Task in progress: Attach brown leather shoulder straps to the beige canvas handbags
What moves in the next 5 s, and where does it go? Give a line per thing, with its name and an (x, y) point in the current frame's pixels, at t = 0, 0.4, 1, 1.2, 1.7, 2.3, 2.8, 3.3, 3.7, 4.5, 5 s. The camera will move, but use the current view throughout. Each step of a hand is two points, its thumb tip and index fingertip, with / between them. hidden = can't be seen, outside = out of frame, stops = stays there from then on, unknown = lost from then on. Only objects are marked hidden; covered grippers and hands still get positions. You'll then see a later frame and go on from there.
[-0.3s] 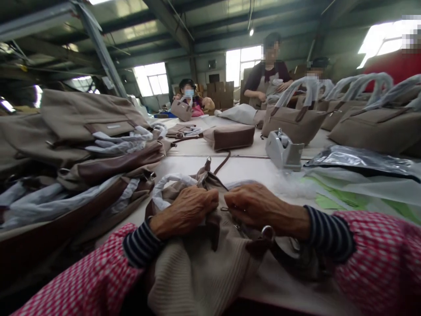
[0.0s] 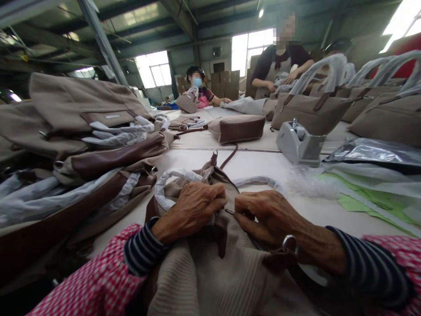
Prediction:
beige canvas handbag: (210, 255) (211, 252) (207, 261) (209, 268) (207, 267) (209, 264) (206, 252) (211, 248) (207, 248) (224, 236) (222, 232)
left hand: (225, 197)/(216, 207) (229, 198)/(223, 209) (219, 200)/(217, 209) (219, 201)/(216, 211) (216, 205)/(213, 213) (216, 205)/(213, 214) (215, 212)/(214, 220) unknown
right hand: (240, 214)/(248, 221) (242, 216)/(247, 220) (229, 233)/(229, 234) (228, 232)/(229, 235) (230, 230)/(236, 234) (229, 226)/(234, 227) (222, 223)/(226, 226) (232, 220)/(237, 225) (245, 217)/(238, 222) (252, 180)/(261, 188) (239, 181)/(247, 184)

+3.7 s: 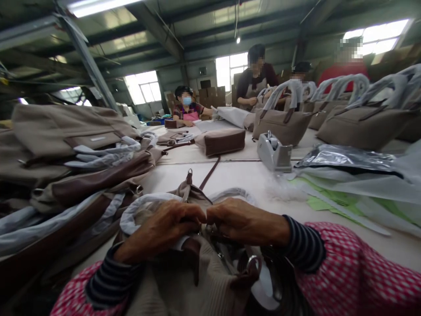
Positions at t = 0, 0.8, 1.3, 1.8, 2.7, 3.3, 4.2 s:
beige canvas handbag: (187, 263) (205, 249) (203, 245) (203, 246) (202, 249) (208, 235) (209, 231)
left hand: (197, 225)/(205, 228) (220, 184)/(216, 179) (221, 186)/(218, 184) (224, 198)/(225, 202) (225, 197)/(225, 203) (226, 203)/(225, 211) (225, 203)/(219, 208)
right hand: (224, 228)/(218, 233) (227, 191)/(237, 198) (217, 194)/(225, 195) (218, 191)/(228, 195) (220, 197)/(222, 199) (222, 200)/(230, 203) (221, 196)/(229, 201)

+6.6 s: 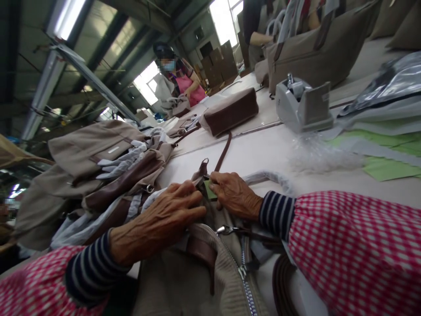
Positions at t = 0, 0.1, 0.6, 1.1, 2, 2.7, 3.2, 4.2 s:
beige canvas handbag: (197, 259) (198, 257) (198, 263) (194, 274) (202, 272) (197, 257) (202, 261) (187, 264)
coiled brown leather strap: (289, 285) (289, 285) (289, 285) (289, 285) (318, 303) (215, 170) (219, 168) (220, 171)
left hand: (188, 217)/(201, 222) (190, 214)/(197, 224) (194, 216)/(193, 221) (188, 210)/(192, 212) (192, 205)/(200, 217) (181, 216)/(187, 231) (194, 227)/(203, 236) (191, 236)/(196, 245)
right hand: (213, 187)/(213, 193) (212, 192)/(213, 198) (199, 205)/(198, 204) unknown

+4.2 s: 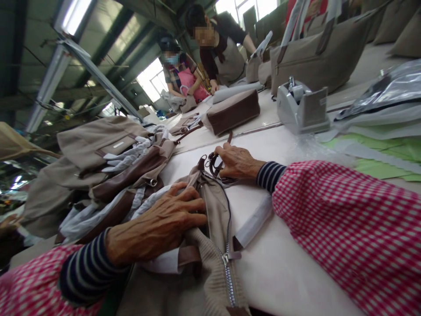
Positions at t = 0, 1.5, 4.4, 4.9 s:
beige canvas handbag: (187, 250) hidden (187, 226) (173, 227)
coiled brown leather strap: (220, 168) (200, 199) hidden hidden
right hand: (220, 172)/(217, 156) (195, 225)/(174, 200) (333, 240)/(321, 232) (212, 217)/(227, 219)

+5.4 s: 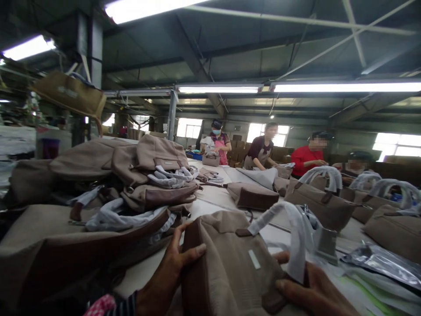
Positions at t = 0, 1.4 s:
left hand: (205, 234)/(193, 216) (231, 256)/(235, 246)
right hand: (275, 263)/(266, 253) (243, 244)/(235, 241)

